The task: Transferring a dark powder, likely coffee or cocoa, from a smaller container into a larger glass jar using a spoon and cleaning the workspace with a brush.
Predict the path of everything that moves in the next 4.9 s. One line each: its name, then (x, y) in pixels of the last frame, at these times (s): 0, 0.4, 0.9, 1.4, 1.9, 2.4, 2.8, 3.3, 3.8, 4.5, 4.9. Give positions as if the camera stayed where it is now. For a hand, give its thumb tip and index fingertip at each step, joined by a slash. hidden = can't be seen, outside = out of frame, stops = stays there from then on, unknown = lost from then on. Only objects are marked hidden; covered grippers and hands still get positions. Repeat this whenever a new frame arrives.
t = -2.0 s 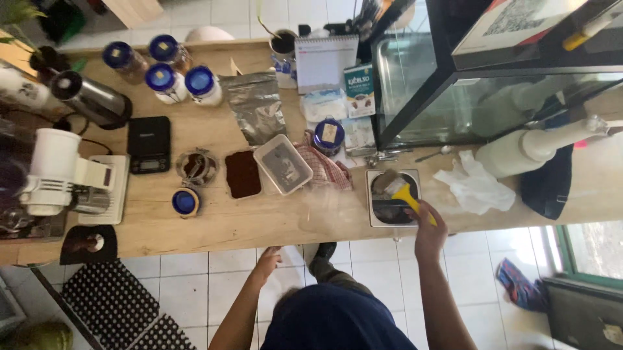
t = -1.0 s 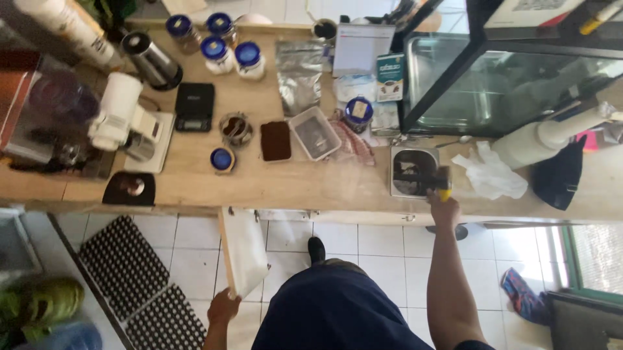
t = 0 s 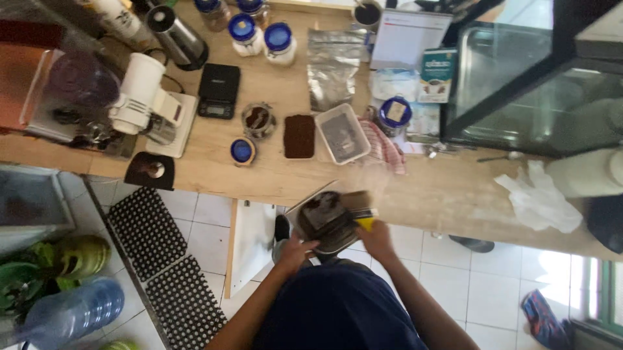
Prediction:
yellow-handled brush: (362, 216) (311, 214) (281, 181) (275, 157) (292, 194) (331, 183) (296, 200) (288, 198) (280, 165) (293, 184) (298, 196)
square steel knock box: (326, 221) (283, 234) (271, 243) (269, 239) (279, 226) (285, 226) (288, 230) (288, 231) (283, 231) (283, 236) (286, 231)
left hand: (318, 242)/(305, 227) (290, 262)/(276, 247) (263, 266)/(260, 249) (260, 253)/(256, 242) (265, 233)/(262, 221) (269, 233)/(271, 216) (271, 238)/(271, 219) (271, 238)/(269, 221) (265, 239)/(263, 225) (266, 243)/(266, 231) (270, 237)/(270, 221)
right hand: (355, 230)/(364, 229) (318, 231)/(323, 231) (294, 193)/(294, 175) (279, 172)/(280, 158) (295, 213)/(298, 196) (333, 203)/(336, 187) (297, 214)/(302, 215) (296, 218)/(291, 204) (284, 181)/(284, 170) (298, 202)/(295, 193) (306, 217)/(300, 198)

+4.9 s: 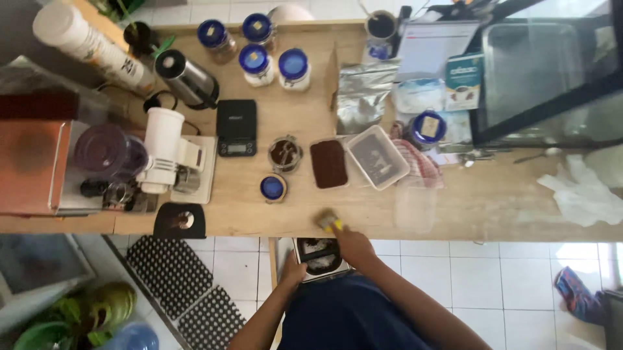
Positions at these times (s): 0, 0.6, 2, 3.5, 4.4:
yellow-handled brush: (333, 224) (343, 261) (318, 269) (526, 209) (526, 209)
square steel knock box: (320, 256) (327, 253) (301, 266) (526, 195) (526, 195)
left hand: (307, 266)/(302, 248) (315, 264)/(315, 249) (289, 290)/(276, 270) (328, 243)/(315, 208) (330, 253)/(323, 213)
right hand: (344, 243)/(333, 223) (353, 263)/(350, 255) (327, 269)/(324, 260) (558, 201)/(579, 195) (525, 157)/(547, 147)

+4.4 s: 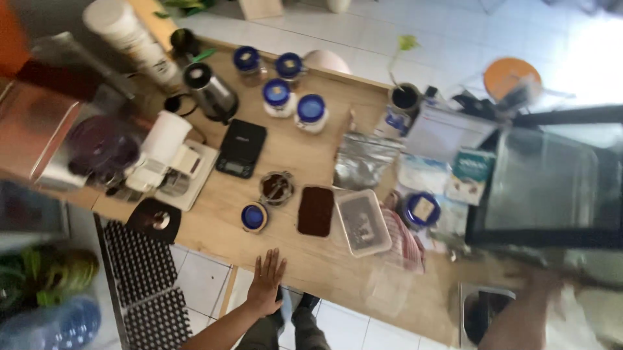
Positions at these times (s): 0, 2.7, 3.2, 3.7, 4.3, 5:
wooden cabinet door: (237, 290) (290, 283) (290, 279) (289, 283) hidden hidden
metal teaspoon: hidden (501, 248) (555, 285) (388, 274) (318, 237) (290, 231)
left hand: (283, 299)/(285, 259) (301, 297)/(299, 313) (307, 288)/(299, 273) (311, 287)/(300, 305) (266, 221)/(266, 218) (270, 191)/(267, 194)
right hand: (509, 263)/(535, 259) (497, 256)/(489, 258) (529, 298)/(551, 288) (374, 288)/(375, 280) (316, 253)/(326, 240) (288, 247)/(291, 238)

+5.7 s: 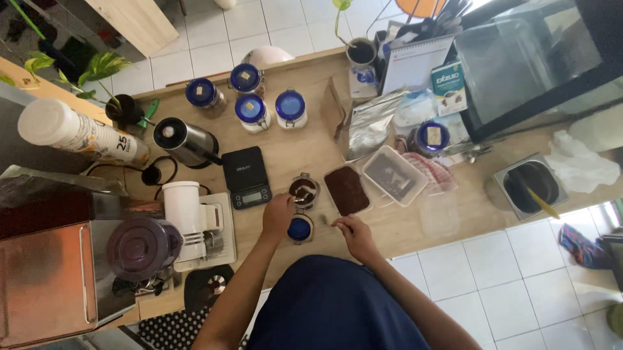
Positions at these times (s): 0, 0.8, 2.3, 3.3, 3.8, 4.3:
metal teaspoon: (333, 224) (308, 239) (330, 217) (309, 195) stops
metal measuring scoop: (301, 197) (297, 191) (299, 195) (292, 191) (289, 187) (283, 188)
left hand: (293, 197)/(292, 200) (284, 197)/(285, 198) (296, 198)/(296, 201) (283, 189)/(287, 186) (280, 187)/(281, 184) (269, 188)/(271, 188)
right hand: (338, 224)/(333, 224) (320, 235)/(322, 236) (335, 223)/(334, 220) (321, 204)/(314, 200) (316, 204)/(312, 200) (318, 202)/(304, 199)

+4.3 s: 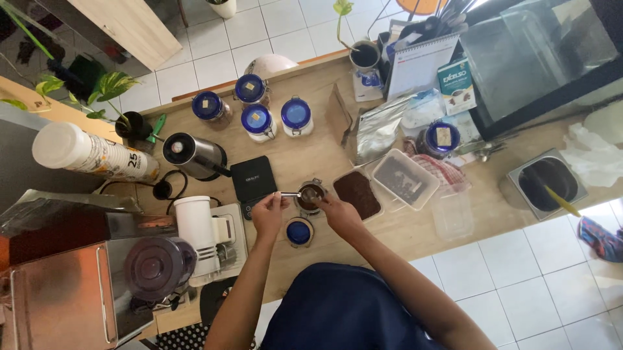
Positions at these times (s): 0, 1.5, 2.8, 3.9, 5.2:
metal teaspoon: (317, 199) (323, 198) hidden (355, 207) (334, 203)
metal measuring scoop: (295, 194) (290, 186) (404, 178) stops
left hand: (281, 195)/(283, 195) (270, 189)/(274, 187) (323, 226)/(329, 213) (323, 210)/(295, 182) (329, 227)/(303, 187)
right hand: (331, 207)/(316, 205) (339, 206)/(323, 197) (398, 187)/(397, 197) (361, 216)/(357, 211) (343, 213)/(332, 207)

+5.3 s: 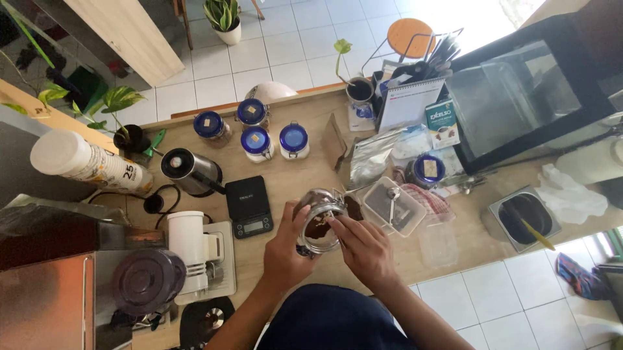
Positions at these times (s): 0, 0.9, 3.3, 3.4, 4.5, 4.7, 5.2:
metal teaspoon: (329, 218) (343, 256) (456, 265) (455, 269) (394, 267) (365, 291) (368, 244)
glass coffee jar with hinged blue lid: (320, 222) (340, 237) (455, 275) (461, 281) (384, 277) (371, 275) (347, 252)
left hand: (325, 245)/(308, 206) (336, 262)/(327, 223) outside/(429, 288) (457, 327)/(424, 253) (345, 268)/(366, 241) (330, 269)/(350, 242) (310, 261)/(325, 227)
right hand: (338, 228)/(327, 221) (352, 264)/(346, 257) (456, 260)/(432, 238) (459, 266)/(435, 242) (406, 296)/(403, 283) (383, 312)/(377, 305) (383, 262)/(370, 254)

